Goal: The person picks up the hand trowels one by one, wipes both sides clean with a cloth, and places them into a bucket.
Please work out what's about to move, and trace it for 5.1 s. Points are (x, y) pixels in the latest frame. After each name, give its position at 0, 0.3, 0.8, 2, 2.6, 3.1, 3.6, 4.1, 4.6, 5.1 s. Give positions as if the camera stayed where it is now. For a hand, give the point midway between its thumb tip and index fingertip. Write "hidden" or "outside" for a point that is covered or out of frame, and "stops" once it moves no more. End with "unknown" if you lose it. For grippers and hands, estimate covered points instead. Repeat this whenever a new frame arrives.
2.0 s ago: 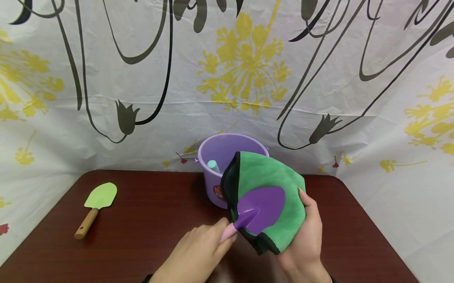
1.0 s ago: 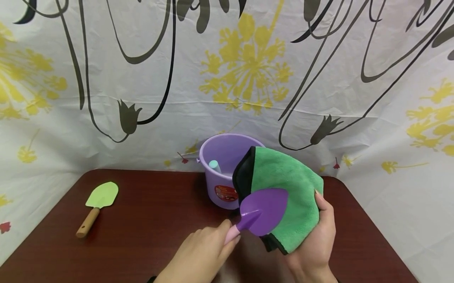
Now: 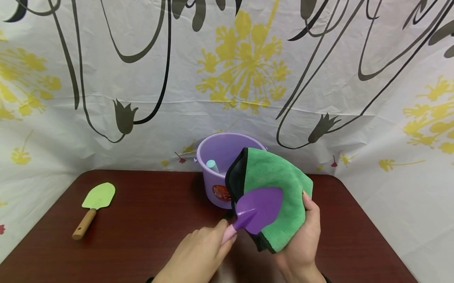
purple trowel with pink handle: (246, 217) (246, 216) (245, 216) (246, 217) (247, 218) (250, 222) (246, 220) (245, 222) (240, 224) (235, 225)
green cloth with black trim: (270, 197) (267, 197) (255, 199) (265, 197) (277, 195) (293, 197) (278, 197) (271, 194) (255, 201) (257, 199)
left hand: (234, 242) (234, 241) (233, 240) (230, 240) (229, 241) (232, 247) (229, 241) (231, 237) (223, 241) (226, 238)
right hand: (296, 185) (293, 185) (281, 183) (293, 183) (304, 186) (313, 196) (284, 196) (260, 207) (234, 222) (238, 220)

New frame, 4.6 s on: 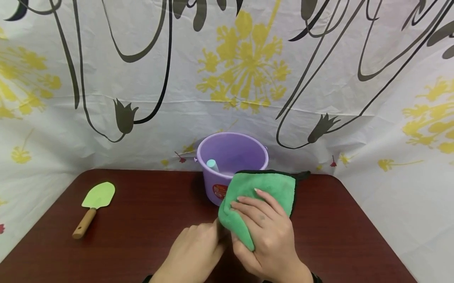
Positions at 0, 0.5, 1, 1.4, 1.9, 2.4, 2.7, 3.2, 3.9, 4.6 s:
purple trowel with pink handle: (241, 223) (236, 225) (231, 226) (246, 219) (246, 218) (234, 223) (235, 223) (235, 222) (236, 222) (246, 220)
green cloth with black trim: (257, 200) (258, 199) (263, 193) (272, 189) (273, 190) (263, 194) (253, 200) (253, 199) (260, 193) (271, 192)
right hand: (235, 221) (239, 219) (251, 214) (265, 206) (277, 198) (248, 211) (236, 221) (237, 222) (250, 210) (267, 201)

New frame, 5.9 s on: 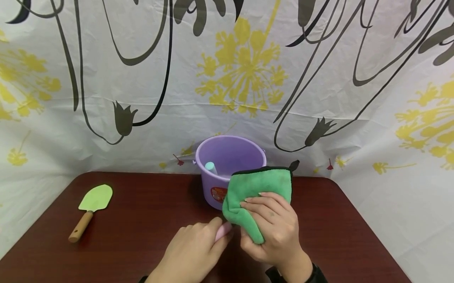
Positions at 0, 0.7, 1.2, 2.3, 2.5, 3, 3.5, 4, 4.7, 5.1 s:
purple trowel with pink handle: (226, 227) (241, 219) (240, 218) (220, 226) (221, 226) (228, 222) (240, 216) (238, 218) (221, 210) (180, 192)
green cloth with black trim: (256, 197) (267, 191) (270, 194) (252, 197) (253, 197) (258, 194) (267, 190) (285, 198) (290, 198) (289, 198)
left hand: (227, 236) (226, 239) (224, 238) (216, 235) (218, 235) (224, 235) (224, 237) (221, 240) (202, 233) (168, 218)
right hand: (247, 217) (266, 204) (278, 197) (245, 224) (247, 223) (257, 217) (272, 205) (300, 195) (318, 189) (316, 188)

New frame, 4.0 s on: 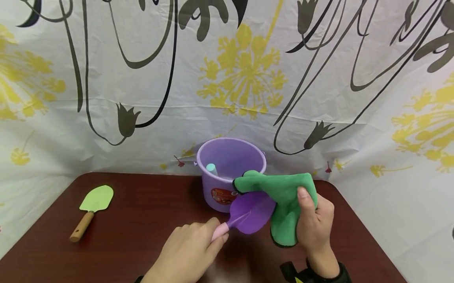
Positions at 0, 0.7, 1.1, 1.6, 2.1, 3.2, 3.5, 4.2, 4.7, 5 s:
purple trowel with pink handle: (239, 218) (222, 210) (183, 192) (155, 179) (162, 176) (192, 152) (194, 146) (214, 155) (219, 165) (221, 166)
green cloth with black trim: (285, 198) (290, 199) (289, 199) (286, 200) (286, 199) (280, 200) (278, 201) (277, 203) stops
left hand: (223, 240) (204, 233) (171, 217) (149, 202) (156, 193) (185, 162) (188, 154) (212, 153) (216, 162) (217, 162)
right hand: (300, 196) (316, 190) (315, 189) (312, 191) (310, 190) (302, 191) (300, 192) (299, 195) (298, 194) (304, 180)

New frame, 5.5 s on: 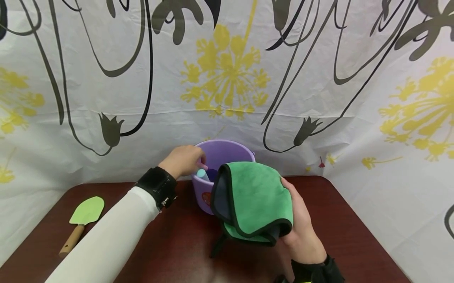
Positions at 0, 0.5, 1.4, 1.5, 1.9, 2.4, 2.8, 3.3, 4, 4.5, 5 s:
purple trowel with pink handle: (209, 171) (205, 171) (194, 169) stops
green cloth with black trim: (252, 203) (243, 206) (240, 210) (242, 209) (250, 205) stops
lime green trowel with wooden handle: (82, 224) (82, 224) (82, 224) (82, 224) (82, 224) (81, 225) (81, 225) (80, 224) (84, 218) (86, 186) (118, 181)
left hand: (207, 168) (203, 170) (177, 171) (156, 182) (92, 223) (62, 238) (66, 237) (72, 242) (79, 229) (86, 202) (123, 192)
right hand: (279, 176) (270, 183) (261, 190) (263, 190) (273, 185) (280, 182) stops

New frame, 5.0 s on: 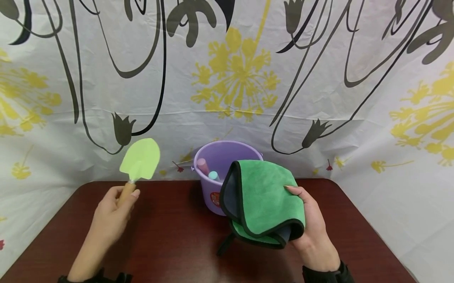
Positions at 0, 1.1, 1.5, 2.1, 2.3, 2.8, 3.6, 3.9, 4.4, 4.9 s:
green cloth with black trim: (262, 203) (250, 209) (246, 214) (238, 224) (237, 224) (231, 227) (233, 227) (236, 225) (251, 213) (260, 207)
lime green trowel with wooden handle: (133, 179) (173, 193) (188, 206) (208, 217) (208, 217) (207, 220) (210, 220) (210, 220) (211, 223) (211, 224)
left hand: (135, 190) (174, 212) (186, 226) (201, 236) (202, 237) (205, 238) (207, 233) (208, 236) (209, 240) (209, 242)
right hand: (287, 183) (274, 189) (265, 193) (252, 200) (250, 202) (245, 204) (248, 202) (252, 200) (274, 190) (285, 185)

